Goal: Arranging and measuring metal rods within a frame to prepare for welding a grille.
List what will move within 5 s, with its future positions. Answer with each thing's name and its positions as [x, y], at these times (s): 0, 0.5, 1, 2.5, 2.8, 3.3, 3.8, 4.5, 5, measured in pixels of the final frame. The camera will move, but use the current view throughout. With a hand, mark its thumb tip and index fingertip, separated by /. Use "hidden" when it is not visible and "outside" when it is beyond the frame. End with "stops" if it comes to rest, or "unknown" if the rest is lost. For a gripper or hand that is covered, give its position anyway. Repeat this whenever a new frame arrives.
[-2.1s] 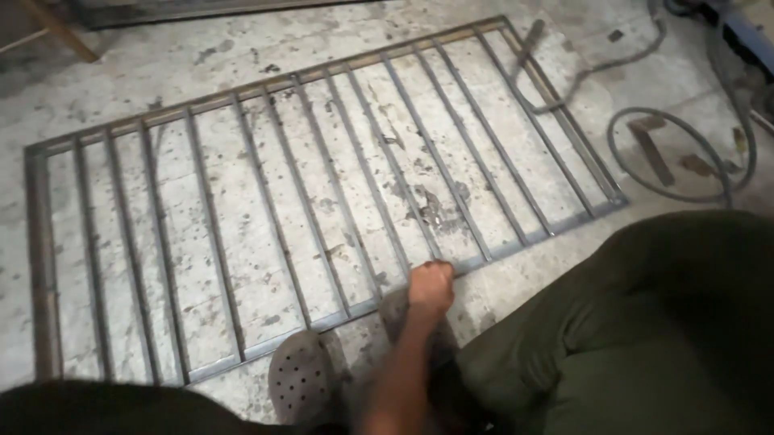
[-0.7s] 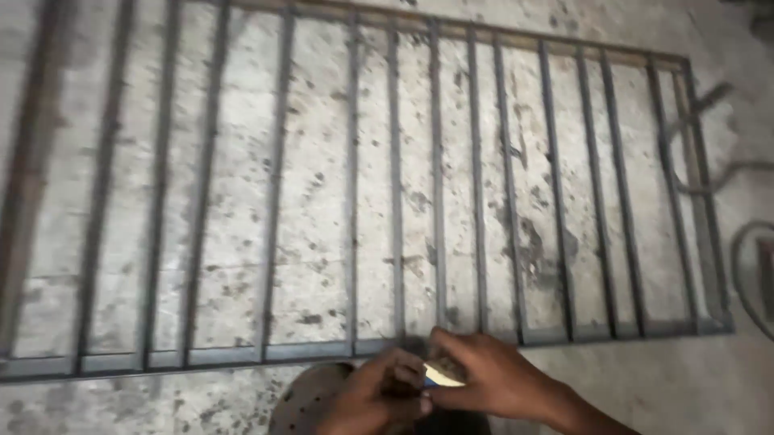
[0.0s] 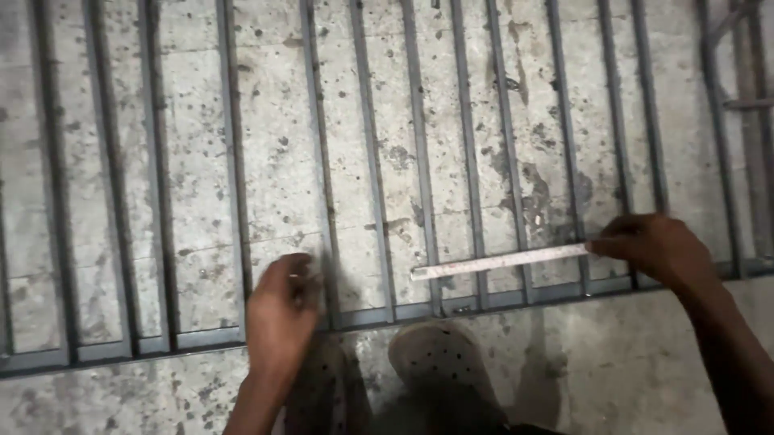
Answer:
blue tape measure: [611, 245] [618, 254] [625, 262] [648, 280] [618, 251] [649, 244] [639, 236] [595, 233] [591, 231]
left hand: [318, 282]/[307, 259] [328, 325]/[294, 266] [325, 305]/[274, 261] [253, 331]/[240, 310] [341, 310]/[337, 287] [341, 402]/[342, 391] [406, 220]/[395, 212] [406, 286]/[390, 288] [402, 284]/[391, 288]

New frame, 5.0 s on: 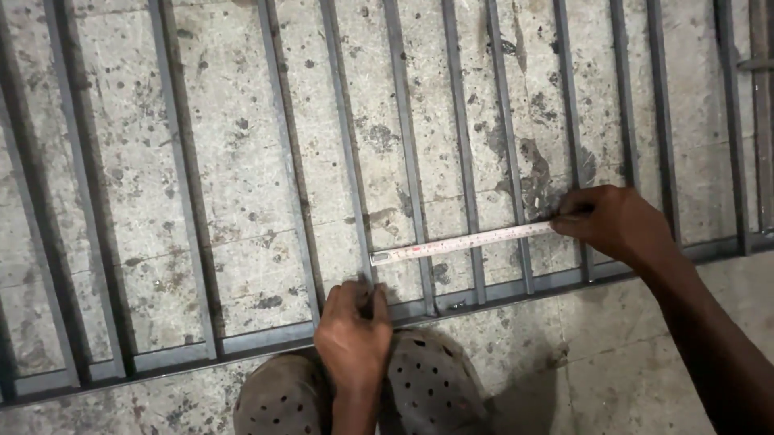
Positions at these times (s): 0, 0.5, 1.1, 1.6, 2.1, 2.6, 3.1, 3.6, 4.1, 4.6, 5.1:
blue tape measure: [574, 224] [576, 225] [575, 225] [575, 225] [562, 234] [530, 222] [530, 223] [529, 222] [469, 233] [451, 238] [457, 246]
square steel rod: [179, 151] [179, 151] [179, 151] [179, 151] [179, 151] [179, 151] [179, 151] [179, 151] [179, 151] [156, 155] [171, 161]
square steel rod: [284, 135] [284, 135] [284, 135] [284, 135] [284, 147] [284, 144] [287, 143] [286, 141] [265, 139] stops
left hand: [377, 290]/[365, 294] [373, 289]/[363, 289] [367, 290]/[363, 287] [372, 290]/[362, 293] [341, 300]/[319, 292] [324, 316]/[309, 308] [329, 320]/[308, 310] [327, 322]/[308, 314] outside/[135, 415] [209, 359]/[198, 350] [233, 352]/[216, 354]
right hand: [556, 229]/[566, 217] [558, 228]/[564, 218] [555, 230]/[562, 220] [557, 229]/[562, 218] [545, 234]/[552, 229] [513, 227]/[519, 216] [509, 228]/[516, 223] [509, 228]/[518, 224] [448, 240]/[465, 230] [428, 248]/[445, 236] [435, 252]/[449, 241]

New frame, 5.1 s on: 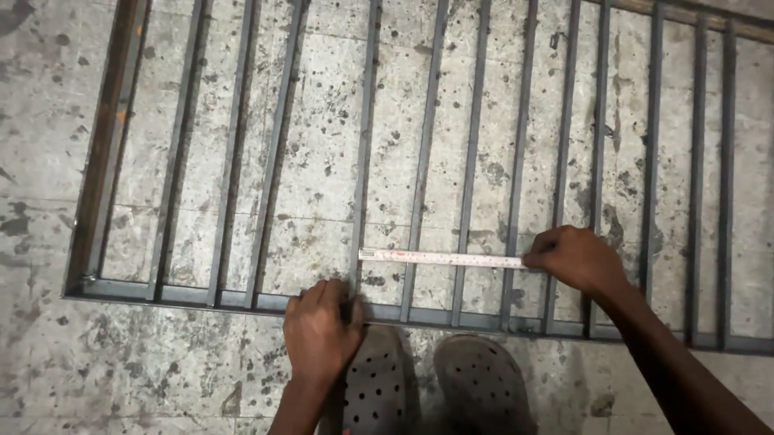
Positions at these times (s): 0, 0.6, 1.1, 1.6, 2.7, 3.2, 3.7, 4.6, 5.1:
blue tape measure: [544, 263] [544, 264] [548, 266] [550, 266] [549, 266] [502, 268] [499, 269] [492, 268] [492, 266]
square steel rod: [276, 133] [276, 133] [276, 133] [276, 133] [276, 133] [296, 118] [313, 121] stops
left hand: [357, 299]/[344, 296] [352, 294]/[348, 298] [361, 298]/[349, 291] [369, 290]/[355, 287] [336, 297]/[309, 270] [277, 301]/[272, 281] [307, 298]/[298, 279] [294, 299]/[286, 281] [294, 294]/[285, 280]
right hand: [526, 264]/[535, 260] [529, 264]/[535, 258] [530, 266]/[538, 263] [534, 264]/[541, 263] [528, 265]/[538, 265] [484, 270]/[496, 266] [483, 268]/[495, 265] [476, 269]/[488, 269] [476, 267]/[487, 265]

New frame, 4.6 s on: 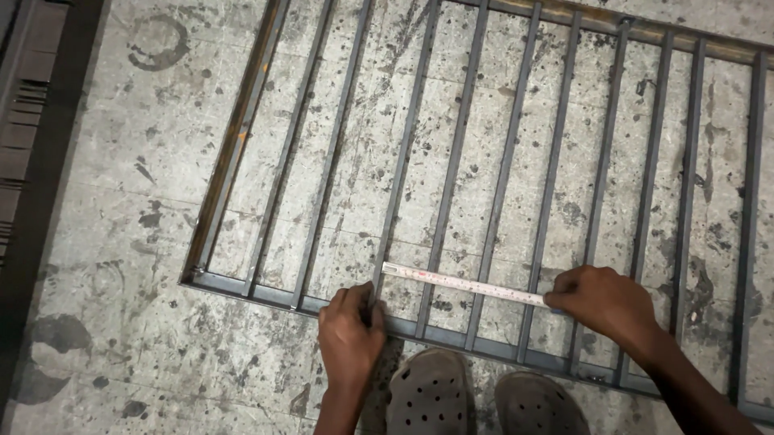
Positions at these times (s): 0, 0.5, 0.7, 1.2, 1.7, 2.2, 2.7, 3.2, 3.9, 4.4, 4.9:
blue tape measure: [565, 306] [565, 304] [564, 303] [520, 291] [502, 283] [506, 284] [506, 285] [508, 284] [458, 268] stops
square steel rod: [293, 133] [293, 133] [293, 133] [293, 133] [293, 133] [293, 133] [293, 133] [293, 133] [302, 121] [309, 126] [310, 128]
square steel rod: [336, 140] [336, 140] [336, 140] [337, 130] [350, 133] [351, 132] [352, 132] [355, 129] [362, 133] stops
left hand: [373, 305]/[367, 288] [372, 301]/[366, 287] [373, 303]/[366, 287] [301, 289]/[295, 278] [322, 286]/[314, 282] [318, 283]/[311, 276] [319, 288]/[310, 280] [319, 287]/[311, 278] [259, 282]/[253, 275] [271, 277]/[265, 274] [271, 277]/[260, 267]
right hand: [549, 304]/[560, 307] [548, 303]/[559, 303] [550, 302]/[561, 296] [502, 289]/[515, 288] [487, 282]/[499, 278] [490, 282]/[503, 282] [492, 283]/[500, 280] [493, 283]/[503, 279] [444, 266]/[452, 262] stops

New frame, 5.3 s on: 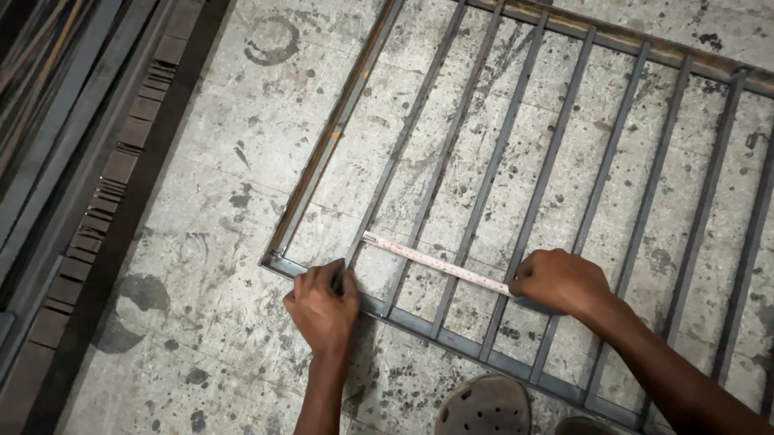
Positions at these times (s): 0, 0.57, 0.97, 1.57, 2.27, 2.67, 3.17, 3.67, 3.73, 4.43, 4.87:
blue tape measure: [531, 300] [535, 300] [498, 286] [465, 272] outside outside outside outside stops
square steel rod: [403, 143] [407, 136] [408, 144] [404, 140] [413, 133] [431, 150] stops
square steel rod: [642, 216] [642, 216] [642, 216] [642, 216] [642, 216] [642, 216] [657, 219] [657, 221] [657, 220] [657, 222] [650, 222]
left hand: [345, 273]/[337, 263] [350, 273]/[341, 263] [349, 280]/[335, 276] [346, 282]/[332, 280] [352, 261]/[336, 255] [443, 272]/[429, 259] [679, 386]/[641, 369] [666, 386]/[643, 375] [663, 386]/[642, 375] [661, 381]/[644, 375] [651, 387]/[635, 372]
right hand: [514, 292]/[522, 286] [518, 294]/[528, 287] [473, 275]/[485, 267] [443, 263]/[449, 254] outside outside outside outside outside outside outside

